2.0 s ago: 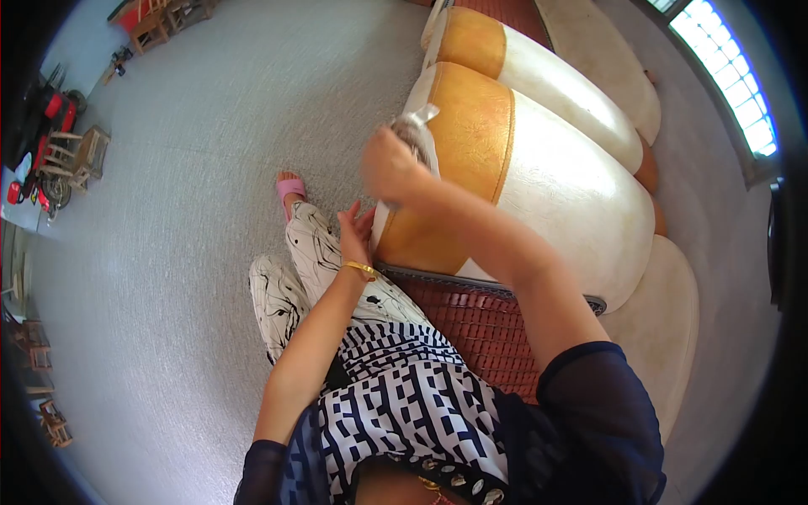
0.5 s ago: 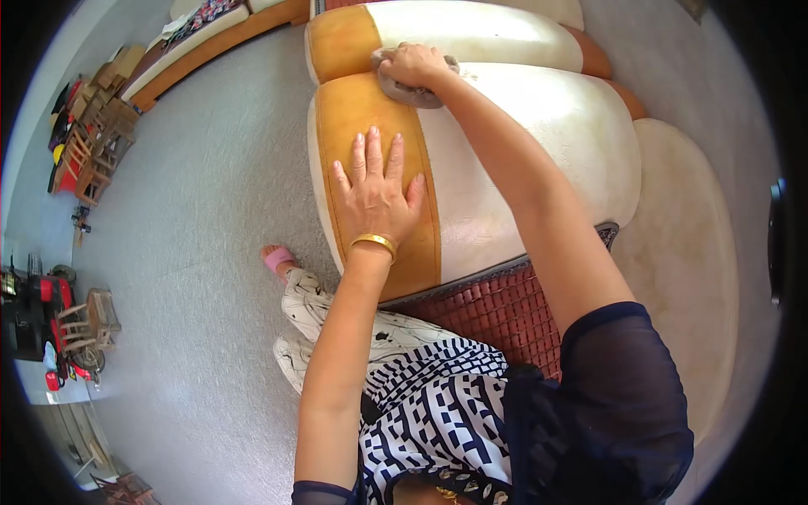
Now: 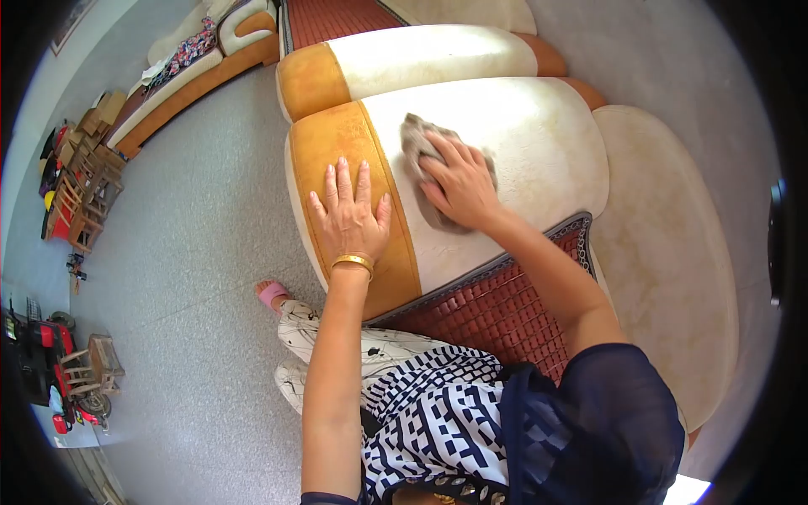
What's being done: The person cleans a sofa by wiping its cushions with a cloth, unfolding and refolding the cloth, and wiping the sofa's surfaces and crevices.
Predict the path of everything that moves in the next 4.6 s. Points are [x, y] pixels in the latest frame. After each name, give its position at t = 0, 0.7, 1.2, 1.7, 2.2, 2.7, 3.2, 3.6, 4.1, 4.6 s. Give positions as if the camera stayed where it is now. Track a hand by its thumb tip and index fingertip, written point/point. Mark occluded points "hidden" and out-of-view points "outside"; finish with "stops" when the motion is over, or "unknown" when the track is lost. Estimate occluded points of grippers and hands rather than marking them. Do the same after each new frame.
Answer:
grey-brown cleaning cloth: [442, 173] [411, 131] [400, 82] [359, 71] [350, 87] [527, 79] [574, 146] [469, 217] [564, 126] [606, 180]
right hand: [427, 184]/[425, 163] [385, 124]/[381, 105] [385, 60]/[382, 55] [343, 66]/[336, 67] [353, 86]/[343, 86] [530, 82]/[528, 77] [567, 156]/[572, 146] [455, 242]/[454, 230] [562, 137]/[566, 123] [604, 183]/[614, 176]

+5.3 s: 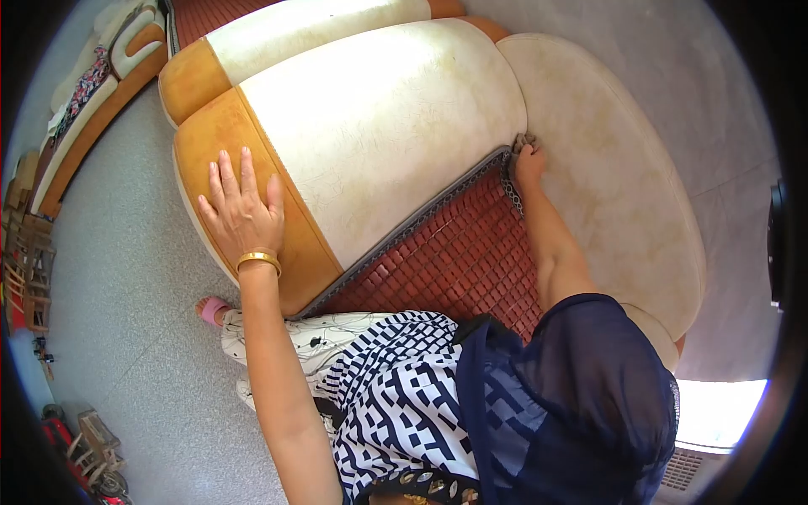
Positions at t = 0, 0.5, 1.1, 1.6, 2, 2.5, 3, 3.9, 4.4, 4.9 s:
grey-brown cleaning cloth: [521, 146] [543, 198] [530, 167] [519, 144] [490, 87] [422, 121] [343, 174] [404, 115] [302, 131] [260, 80]
right hand: [528, 145]/[531, 144] [525, 177]/[519, 182] [499, 163]/[496, 171] [525, 139]/[517, 141] [494, 69]/[497, 61] [413, 119]/[415, 98] [344, 203]/[328, 178] [396, 121]/[398, 94] [287, 132]/[273, 114] [234, 78]/[238, 72]

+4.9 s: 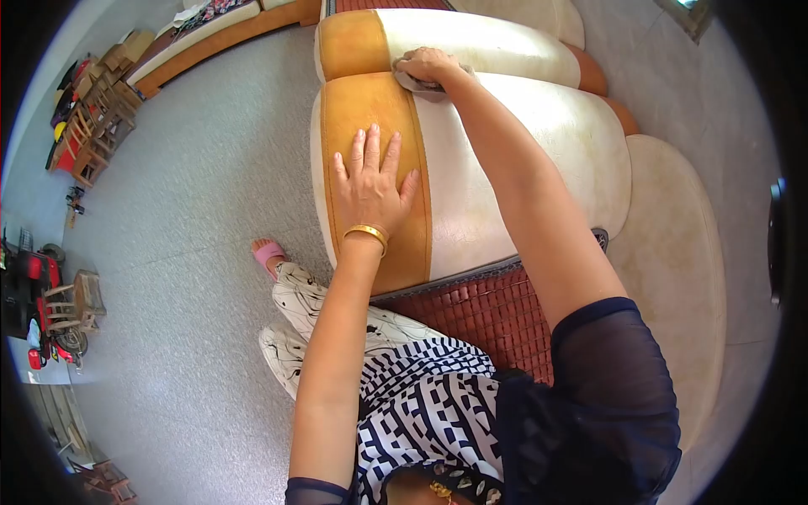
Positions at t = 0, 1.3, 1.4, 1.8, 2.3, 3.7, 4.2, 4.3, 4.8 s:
grey-brown cleaning cloth: [422, 77] [499, 101] [494, 90] [456, 80] [431, 109] [473, 214] [511, 196] [551, 190] [602, 188]
left hand: [411, 170]/[395, 133] [410, 171]/[395, 135] [410, 171]/[395, 135] [409, 172]/[395, 135] [391, 167]/[383, 136] [339, 227]/[315, 209] stops
right hand: [400, 64]/[403, 60] [487, 84]/[487, 71] [477, 72]/[480, 64] [434, 62]/[439, 59] [406, 103]/[405, 88] [451, 229]/[457, 205] [501, 213]/[504, 189] [546, 194]/[553, 172] [601, 175]/[615, 172]

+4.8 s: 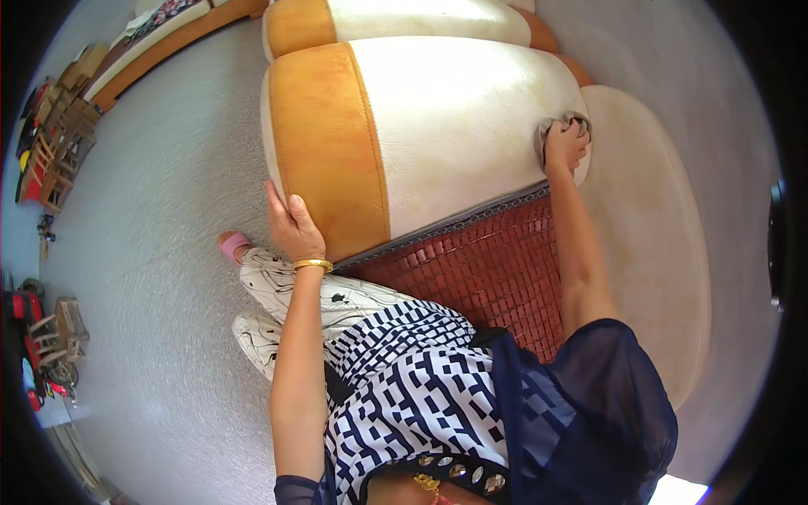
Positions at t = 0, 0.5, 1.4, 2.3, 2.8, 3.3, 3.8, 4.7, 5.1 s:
grey-brown cleaning cloth: [561, 136] [389, 141] [281, 70] [296, 193] [231, 190] [211, 197] [288, 154] [310, 205] [306, 160]
left hand: [292, 195]/[269, 182] [292, 215]/[270, 204] [285, 233]/[281, 221] [221, 280]/[215, 267] [229, 247]/[230, 230] [199, 186]/[209, 182] [290, 151]/[289, 152] [320, 226]/[325, 217] [316, 174]/[307, 163]
right hand: [558, 124]/[573, 120] [378, 164]/[372, 133] [261, 84]/[265, 82] [304, 215]/[308, 206] [220, 177]/[220, 180] [338, 84]/[329, 66] [331, 81]/[329, 62] stops

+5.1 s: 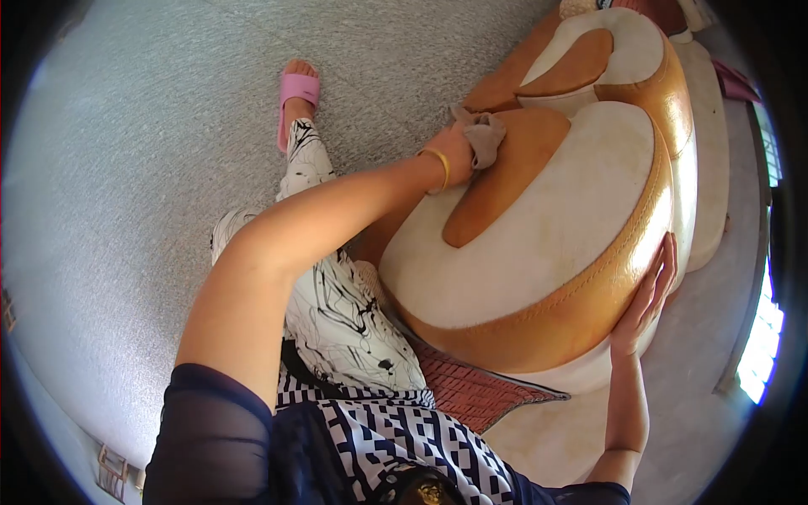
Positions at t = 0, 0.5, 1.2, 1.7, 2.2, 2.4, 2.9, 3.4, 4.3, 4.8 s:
grey-brown cleaning cloth: [480, 136] [532, 92] [509, 148] [445, 227] [546, 122] [551, 115] [480, 191] [437, 215] [683, 158] [563, 86]
left hand: [471, 162]/[474, 137] [523, 104]/[521, 99] [497, 170]/[514, 142] [445, 242]/[435, 223] [549, 142]/[555, 123] [546, 135]/[540, 110] [475, 216]/[487, 200] [414, 240]/[425, 217] [681, 210]/[687, 153] [609, 113]/[545, 96]
right hand: [655, 274]/[668, 235] [659, 279]/[670, 237] [657, 275]/[669, 236] [656, 274]/[669, 235] [658, 275]/[669, 236] [658, 276]/[671, 237] [655, 273]/[667, 234] [652, 273]/[666, 237] [647, 279]/[676, 251] [650, 282]/[677, 255]

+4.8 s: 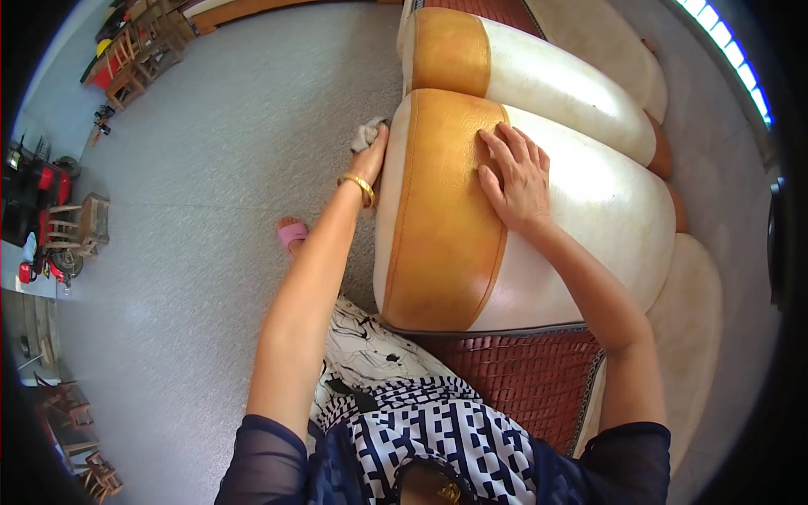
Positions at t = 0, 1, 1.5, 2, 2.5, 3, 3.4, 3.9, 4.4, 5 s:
grey-brown cleaning cloth: [367, 135] [367, 295] [368, 287] [399, 309] [291, 333] [399, 175] [544, 173] [541, 209] [518, 169] [633, 196]
left hand: [385, 125]/[379, 144] [303, 264]/[369, 247] [275, 220]/[312, 210] [423, 382]/[388, 189] [218, 211]/[205, 153] outside [392, 124]/[396, 115] [407, 171]/[409, 159] [475, 268]/[487, 254] [490, 281]/[512, 247]
right hand: [485, 170]/[488, 133] [426, 245]/[409, 244] [489, 282]/[475, 242] [489, 215]/[406, 221] [460, 396]/[383, 331] [610, 91]/[589, 66] [626, 236]/[617, 208] [603, 184]/[589, 165] [458, 146]/[474, 108] [628, 175]/[639, 168]

